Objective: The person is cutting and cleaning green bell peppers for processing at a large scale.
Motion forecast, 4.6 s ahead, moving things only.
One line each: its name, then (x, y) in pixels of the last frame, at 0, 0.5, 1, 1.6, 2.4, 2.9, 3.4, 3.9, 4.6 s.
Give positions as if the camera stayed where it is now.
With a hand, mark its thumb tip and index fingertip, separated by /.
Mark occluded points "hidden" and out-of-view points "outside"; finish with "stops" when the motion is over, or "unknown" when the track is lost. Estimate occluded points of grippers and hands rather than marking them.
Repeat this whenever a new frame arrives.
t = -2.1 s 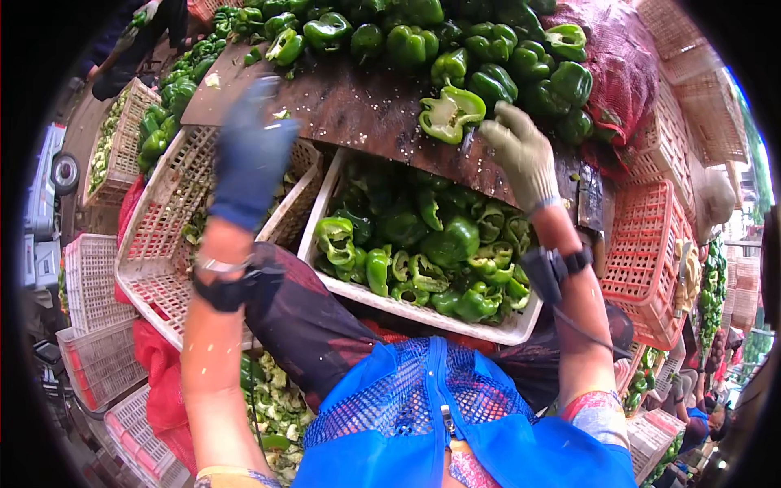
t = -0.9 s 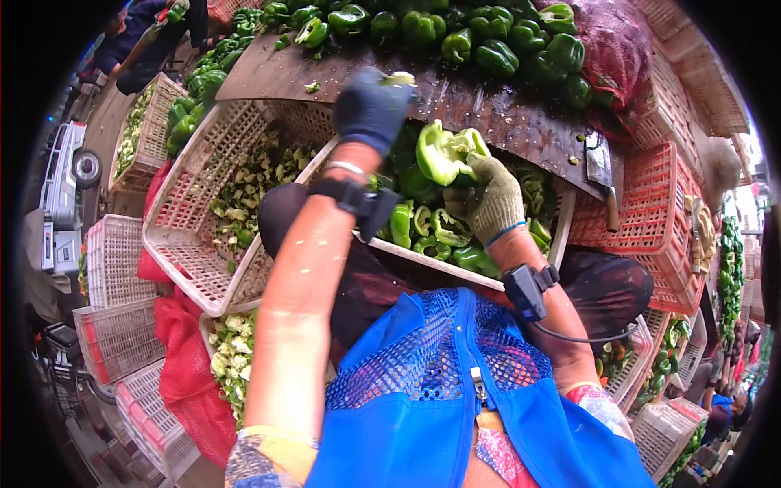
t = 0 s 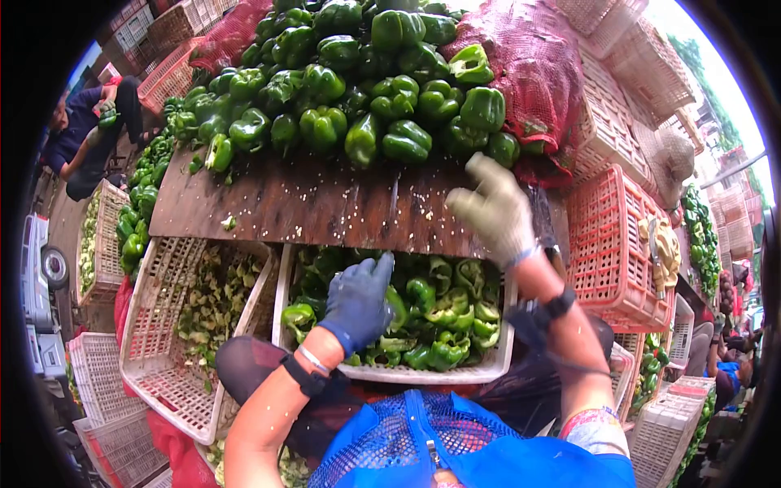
green pepper half: (502, 149) (505, 133) (436, 298) (376, 338) hidden hidden hidden hidden hidden
large green pepper half: (466, 134) (466, 134) (466, 134) (466, 134) (456, 142) (440, 162) (450, 214) (423, 317) (421, 282)
green pepper half: hidden hidden hidden hidden hidden (453, 151) (440, 169) (446, 176) (446, 176)
left hand: (383, 301)/(385, 254) (376, 267)/(375, 236) (413, 297)/(409, 268) (214, 256)/(205, 245) (364, 259)/(358, 234) (444, 188)/(416, 161) (448, 237)/(442, 218) (399, 332)/(401, 316) (154, 254)/(129, 236)
right hand: (450, 202)/(470, 164) (517, 117)/(491, 106) (442, 306)/(402, 271) (386, 357)/(368, 302) (461, 148)/(471, 110) (452, 179)/(469, 151) (433, 267)/(453, 184) (434, 339)/(391, 327) (412, 239)/(410, 197)

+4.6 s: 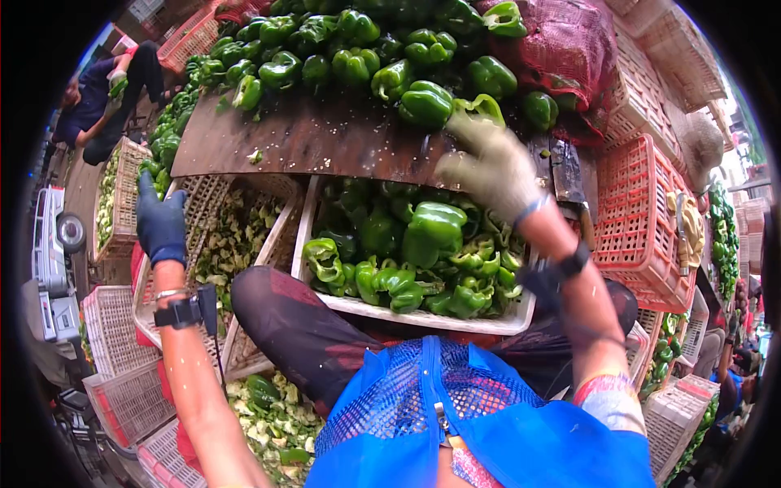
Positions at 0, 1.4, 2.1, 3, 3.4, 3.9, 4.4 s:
cleaver with wooden handle: (569, 181) (569, 181) (569, 181) (569, 181) (572, 186) (576, 193) (557, 103)
green pepper half: (481, 112) (424, 282) hidden hidden hidden hidden hidden
round green bell pepper: (426, 104) (426, 104) (426, 104) (438, 122) (442, 151) (428, 138) (428, 137)
left hand: (175, 187)/(151, 172) (415, 257)/(405, 250) (209, 190)/(202, 181) (407, 140)/(394, 119) (433, 129)/(419, 120) (417, 125)/(399, 114) (418, 130)/(399, 115)
right hand: (445, 165)/(444, 125) (424, 292)/(416, 258) (480, 213)/(491, 212) (449, 122)/(441, 100) (526, 175)/(546, 136) (587, 214)/(580, 217) (572, 130)/(572, 123)

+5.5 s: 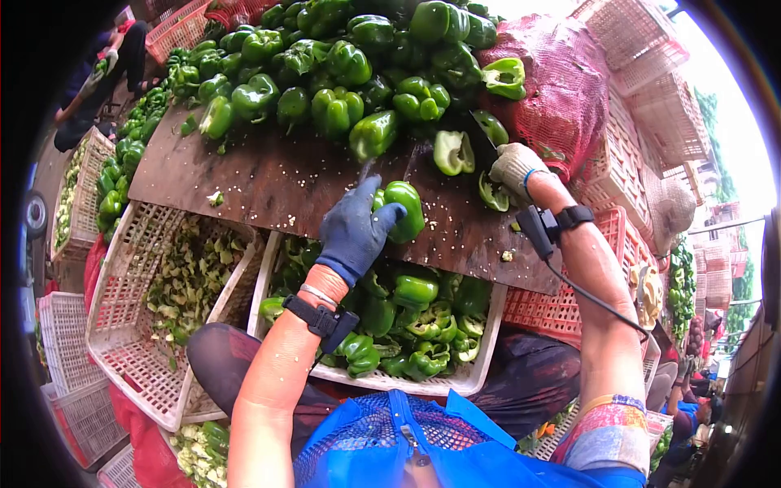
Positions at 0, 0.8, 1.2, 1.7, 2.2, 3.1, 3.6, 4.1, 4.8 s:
cleaver with wooden handle: (483, 144) (452, 181) (469, 171) (410, 142) (415, 120) (488, 227) stops
elongated green bell pepper: (373, 134) (373, 134) (407, 143) (398, 150) stops
lobed green bell pepper: (337, 110) (337, 110) (337, 110) (335, 108) (351, 122) (310, 155) (331, 140) (394, 313) (392, 375)
light green pepper half: hidden hidden hidden hidden hidden (318, 218) (351, 327) hidden hidden
left hand: (393, 202)/(375, 176) (358, 172)/(351, 153) (396, 167)/(387, 157) (322, 127)/(309, 105) (351, 145)/(331, 108) (309, 226)/(303, 177) (319, 156)/(326, 144) (381, 326)/(385, 300) (385, 386)/(379, 362)
right hand: (499, 172)/(499, 169) (453, 218)/(451, 212) (470, 202)/(476, 201) (437, 173)/(443, 171) (432, 153)/(434, 143) (516, 232)/(528, 207) (458, 301)/(460, 274) (390, 281)/(382, 251) (388, 400)/(380, 335)

